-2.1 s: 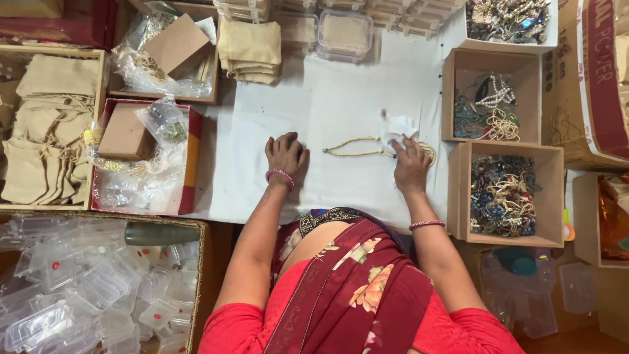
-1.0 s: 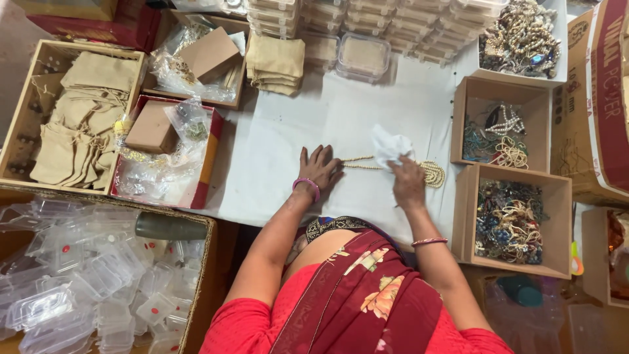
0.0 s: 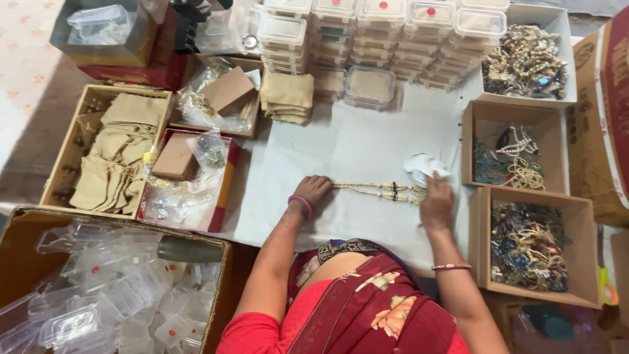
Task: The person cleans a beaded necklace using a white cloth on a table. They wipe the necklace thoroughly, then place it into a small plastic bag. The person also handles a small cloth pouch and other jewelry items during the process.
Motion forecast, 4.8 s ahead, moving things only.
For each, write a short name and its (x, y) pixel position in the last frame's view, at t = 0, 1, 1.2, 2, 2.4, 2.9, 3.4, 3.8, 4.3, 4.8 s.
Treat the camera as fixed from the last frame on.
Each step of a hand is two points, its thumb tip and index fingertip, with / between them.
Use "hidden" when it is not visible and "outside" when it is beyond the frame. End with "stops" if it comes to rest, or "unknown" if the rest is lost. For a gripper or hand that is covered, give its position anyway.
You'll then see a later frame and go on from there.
cream beaded necklace: (387, 191) (370, 193) (366, 193) (362, 188) (362, 189) (360, 181) (374, 183) (360, 183) (374, 187) (368, 187)
white cloth: (426, 170) (367, 166) (368, 174) (393, 177) (380, 176) (355, 149) (423, 166) (371, 168) (404, 169) (381, 166)
left hand: (328, 192)/(329, 185) (329, 190)/(329, 182) (324, 186)/(323, 179) (310, 177)/(310, 171) (317, 182)/(316, 177) (314, 180)/(317, 174) (316, 180)/(316, 173) (315, 180)/(317, 165) (321, 187)/(328, 171) (319, 187)/(320, 178)
right hand: (431, 191)/(426, 176) (379, 183)/(368, 172) (382, 199)/(367, 186) (404, 201)/(395, 192) (397, 198)/(385, 190) (366, 175)/(362, 165) (420, 190)/(419, 178) (360, 198)/(368, 181) (399, 195)/(400, 184) (386, 198)/(386, 181)

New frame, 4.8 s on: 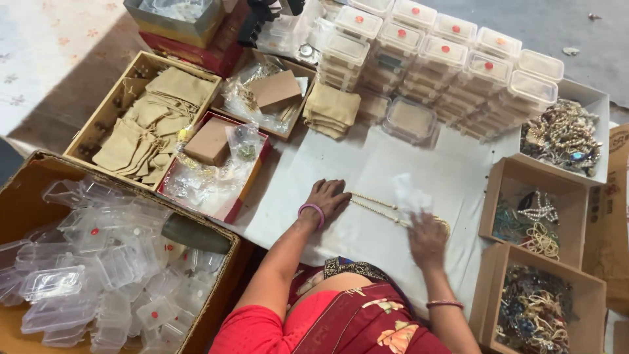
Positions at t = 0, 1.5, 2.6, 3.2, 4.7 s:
cream beaded necklace: (393, 213) (400, 213) (397, 208) (407, 211) (452, 235)
white cloth: (412, 197) (416, 193) (421, 196) (458, 200) (415, 197)
left hand: (347, 203)/(349, 195) (347, 204)/(353, 193) (349, 201)/(355, 190) (351, 201)/(357, 189) (398, 206)/(398, 204)
right hand: (410, 228)/(413, 212) (405, 228)/(416, 210) (402, 213)/(409, 201) (440, 222)/(440, 210) (423, 215)/(428, 203)

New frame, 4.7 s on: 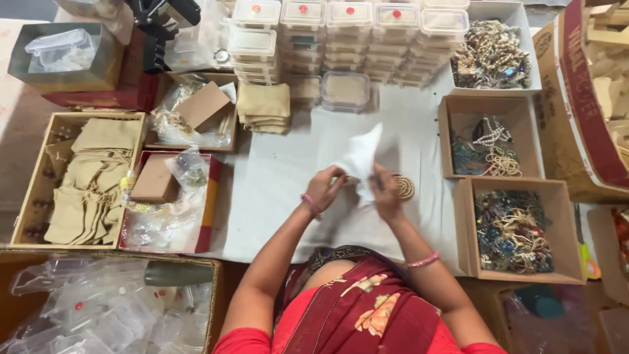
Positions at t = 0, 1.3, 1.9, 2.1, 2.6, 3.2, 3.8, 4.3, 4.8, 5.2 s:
cream beaded necklace: (401, 186) (351, 183) (331, 175) (334, 177) (317, 182) (348, 177) (343, 169) (346, 175) (344, 181) (342, 187)
white cloth: (362, 160) (407, 165) (382, 157) (382, 157) (335, 156) (412, 134) stops
left hand: (344, 177)/(343, 174) (300, 154)/(301, 161) (284, 171)/(286, 179) (281, 172)/(285, 180) (283, 174)/(284, 181) (311, 176)/(304, 181) (340, 134)/(353, 136) (341, 151)/(330, 135) (346, 162)/(355, 154) (330, 182)/(336, 161)
right hand: (369, 176)/(370, 164) (392, 182)/(394, 171) (343, 181)/(345, 176) (359, 188)/(362, 178) (317, 192)/(320, 176) (377, 158)/(384, 140) (344, 167)/(341, 166) (346, 171)/(352, 172) (357, 166)/(343, 165) (347, 189)/(345, 187)

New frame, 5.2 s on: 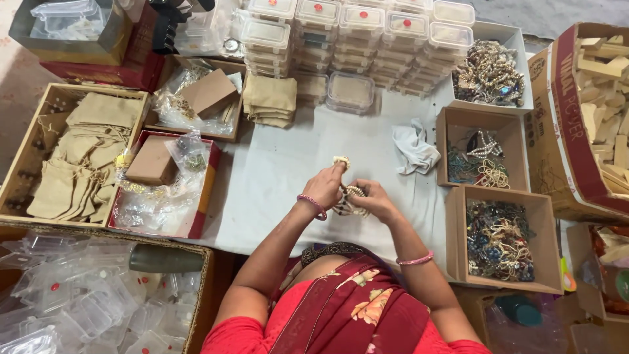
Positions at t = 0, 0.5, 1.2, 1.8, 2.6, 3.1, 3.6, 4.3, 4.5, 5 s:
cream beaded necklace: (346, 194) (354, 188) (345, 177) (350, 181) (352, 185) (350, 190) (321, 192) (310, 178) (310, 172) (297, 172)
left hand: (335, 187)/(343, 167) (356, 186)/(358, 187) (356, 177)/(350, 168) (352, 194)/(351, 173) (346, 188)/(348, 177) (338, 172)/(351, 176) (309, 174)/(315, 181) (306, 174)/(304, 165) (305, 180)/(303, 173) (300, 187)/(292, 180)
right hand: (351, 196)/(348, 193) (363, 191)/(355, 180) (350, 193)/(351, 184) (353, 193)/(354, 174) (357, 183)/(358, 168) (363, 177)/(349, 173) (319, 191)/(315, 175) (307, 176)/(302, 165) (314, 167)/(313, 156) (306, 165)/(302, 157)

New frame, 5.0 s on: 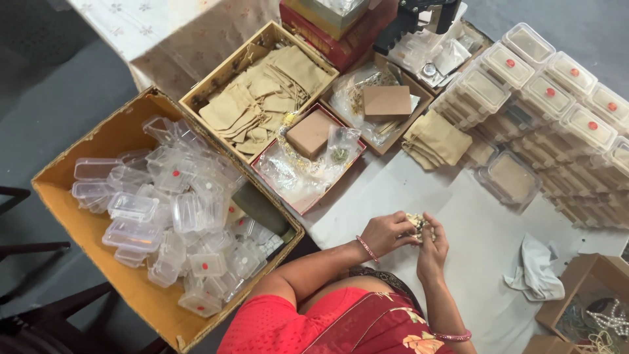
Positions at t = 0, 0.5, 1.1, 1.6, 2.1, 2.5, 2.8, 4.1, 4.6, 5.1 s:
cream beaded necklace: (418, 226) (407, 224) (393, 245) (396, 249) (405, 257) (444, 290) (455, 299) (428, 273) (424, 262) (448, 265)
small clear plastic bag: hidden hidden hidden (306, 194) (370, 221) (401, 229) (417, 224) (426, 229) (437, 224) (442, 228)
left hand: (416, 243)/(412, 231) (411, 226)/(400, 213) (336, 189)/(335, 183) (298, 183)/(301, 174) (383, 194)/(385, 183) (411, 224)/(415, 217) (418, 233)/(414, 223) (424, 249)/(425, 247) (414, 237)/(425, 241) (431, 261)/(451, 252)
right hand: (428, 225)/(427, 214) (411, 227)/(409, 213) (401, 245)/(396, 233) (404, 249)/(401, 237) (413, 260)/(410, 247) (455, 294)/(453, 281) (466, 305)/(465, 292) (427, 276)/(435, 261) (427, 266)/(429, 252) (445, 260)/(456, 257)

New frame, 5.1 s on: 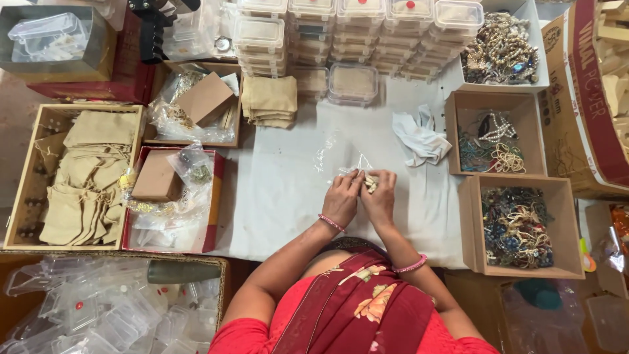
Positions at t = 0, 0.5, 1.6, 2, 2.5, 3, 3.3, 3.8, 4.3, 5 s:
cream beaded necklace: (368, 183) (366, 175) (354, 189) (352, 188) (349, 186) (350, 179) (347, 177) (347, 187) (341, 197) (344, 200)
small clear plastic bag: (340, 159) (341, 160) (351, 190) (350, 187) (352, 176) (349, 176) (344, 174) (345, 184) (343, 194) (344, 193)
left hand: (352, 192)/(359, 173) (359, 198)/(363, 178) (350, 176)/(346, 176) (357, 171)/(353, 169) (326, 172)/(351, 165) (343, 190)/(348, 161) (340, 187)/(345, 161) (338, 192)/(352, 165) (339, 192)/(350, 178) (329, 187)/(346, 172)
right hand: (362, 181)/(368, 172) (374, 173)/(382, 176) (350, 196)/(354, 189) (353, 185)/(351, 176) (365, 180)/(362, 174) (366, 186)/(374, 171) (355, 192)/(362, 178) (358, 191)/(359, 187) (356, 193)/(357, 185) (349, 194)/(357, 192)

